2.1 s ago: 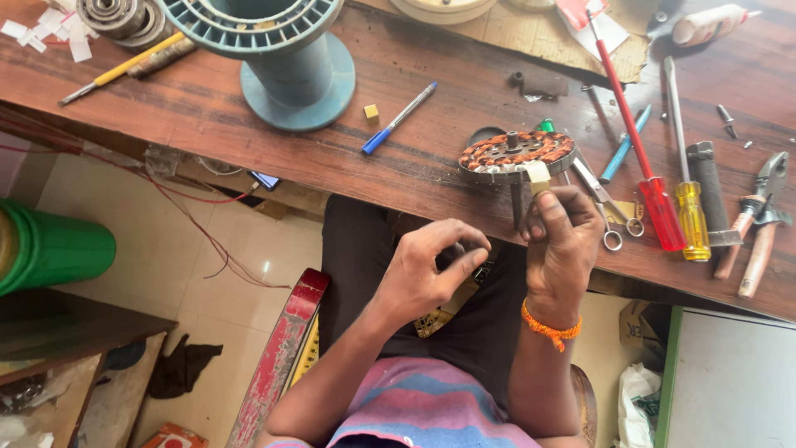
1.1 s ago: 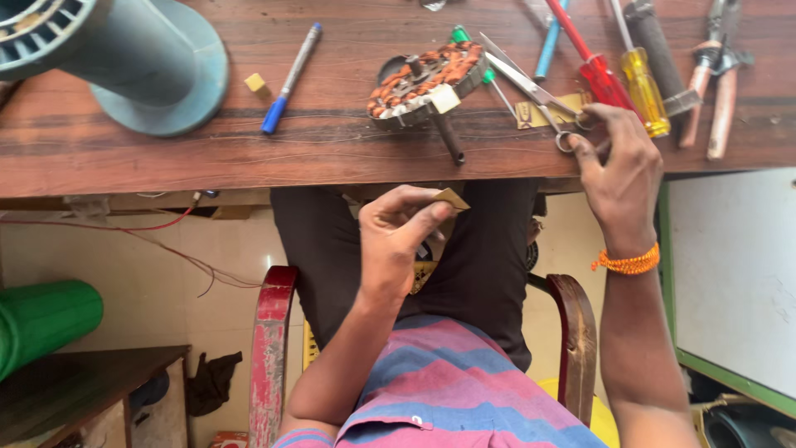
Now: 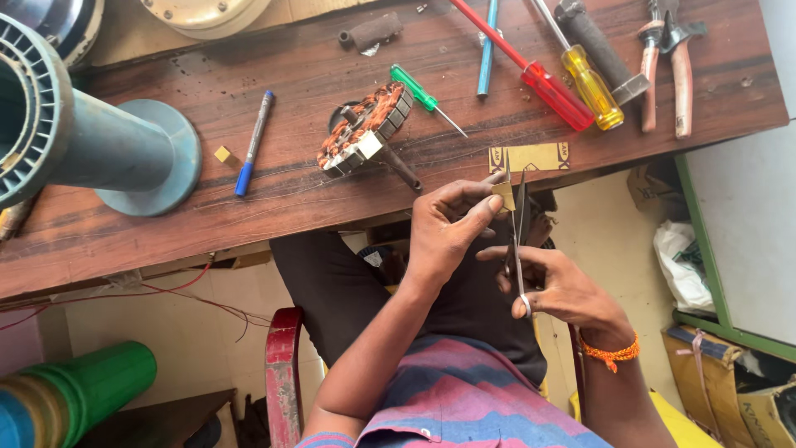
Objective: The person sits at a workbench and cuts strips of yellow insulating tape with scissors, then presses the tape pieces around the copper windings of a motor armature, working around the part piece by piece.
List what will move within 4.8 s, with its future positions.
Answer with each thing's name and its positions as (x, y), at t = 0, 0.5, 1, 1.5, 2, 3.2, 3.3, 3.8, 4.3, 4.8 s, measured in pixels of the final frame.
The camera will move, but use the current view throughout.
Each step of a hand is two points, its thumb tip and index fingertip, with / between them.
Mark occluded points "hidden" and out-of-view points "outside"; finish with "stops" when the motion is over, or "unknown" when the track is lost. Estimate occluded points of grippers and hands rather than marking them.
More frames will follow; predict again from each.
small yellow tape piece: (504, 195) (510, 198) (503, 193) (493, 191) (488, 186) (485, 183) (490, 184) (495, 242) (480, 243) (472, 240)
steel scissors: (515, 236) (522, 236) (513, 234) (509, 233) (504, 231) (507, 224) (569, 213) (600, 233) (573, 213) (545, 228)
left hand: (494, 202)/(495, 189) (499, 207)/(504, 197) (498, 207)/(495, 211) (491, 205)/(488, 211) (486, 199)/(485, 203) (485, 195)/(484, 201) (488, 199)/(488, 202) (499, 253)/(494, 254) (473, 243)/(471, 238) (467, 243)/(470, 236)
right hand: (509, 318)/(484, 260) (511, 318)/(486, 263) (510, 324)/(481, 266) (509, 327)/(479, 273) (504, 322)/(476, 275) (502, 293)/(493, 282) (526, 285)/(507, 260) (508, 243)/(526, 220) (508, 256)/(509, 231) (486, 277)/(490, 251)

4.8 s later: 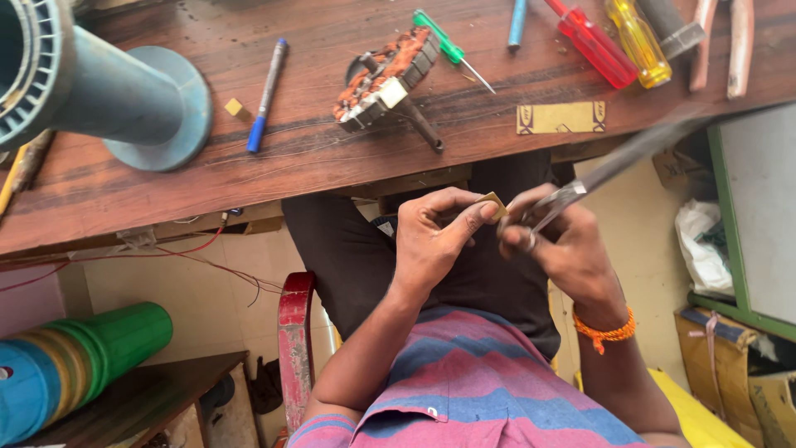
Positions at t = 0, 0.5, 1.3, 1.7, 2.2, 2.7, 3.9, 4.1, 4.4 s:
small yellow tape piece: (493, 204) (473, 195) (467, 193) (473, 190) (478, 190) (479, 191) (490, 196) stops
steel scissors: (575, 190) (495, 240) (495, 239) (500, 236) (506, 240) (509, 239) (512, 241) stops
left hand: (488, 207)/(491, 200) (469, 195)/(473, 196) (465, 194)/(469, 196) (469, 190)/(474, 194) (476, 192)/(479, 195) (476, 194)/(481, 193) (486, 196)/(488, 200) (488, 197)/(490, 198) (490, 195)/(494, 196)
right hand: (505, 243)/(510, 217) (504, 322)/(473, 275) (501, 316)/(490, 286) (506, 313)/(492, 283) (509, 320)/(488, 279) (511, 313)/(504, 291) (509, 325)/(487, 268) (512, 324)/(494, 273) (513, 316)/(501, 276)

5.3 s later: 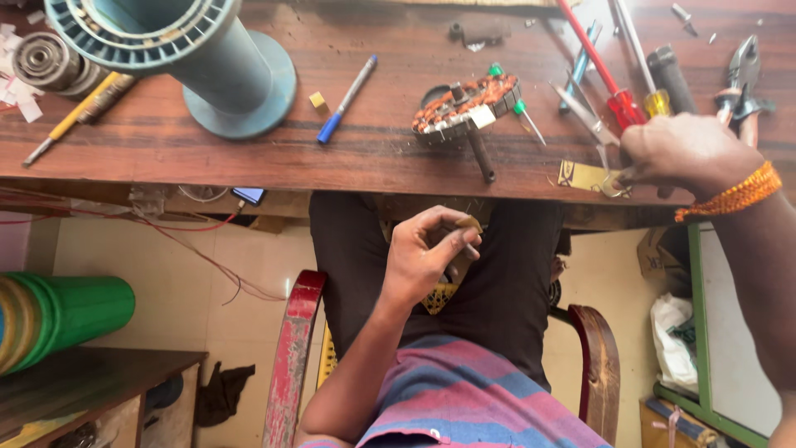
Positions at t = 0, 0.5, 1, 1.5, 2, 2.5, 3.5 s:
small yellow tape piece: (474, 225) (495, 236) (522, 240) (546, 267) (578, 249) (606, 212) (487, 52)
copper-wound motor armature: (466, 108) (466, 108) (466, 108) (466, 108) (472, 103) (475, 104) (458, 75)
left hand: (472, 233)/(475, 227) (485, 242)/(486, 229) (500, 245)/(511, 235) (479, 158)/(483, 106) (479, 125)/(468, 105) (484, 152)/(476, 102) (463, 91)/(461, 52)
right hand: (615, 176)/(645, 170) (501, 261)/(499, 224) (526, 248)/(534, 229) (550, 272)/(541, 249) (580, 261)/(581, 236) (612, 206)/(623, 203) (497, 52)/(505, 43)

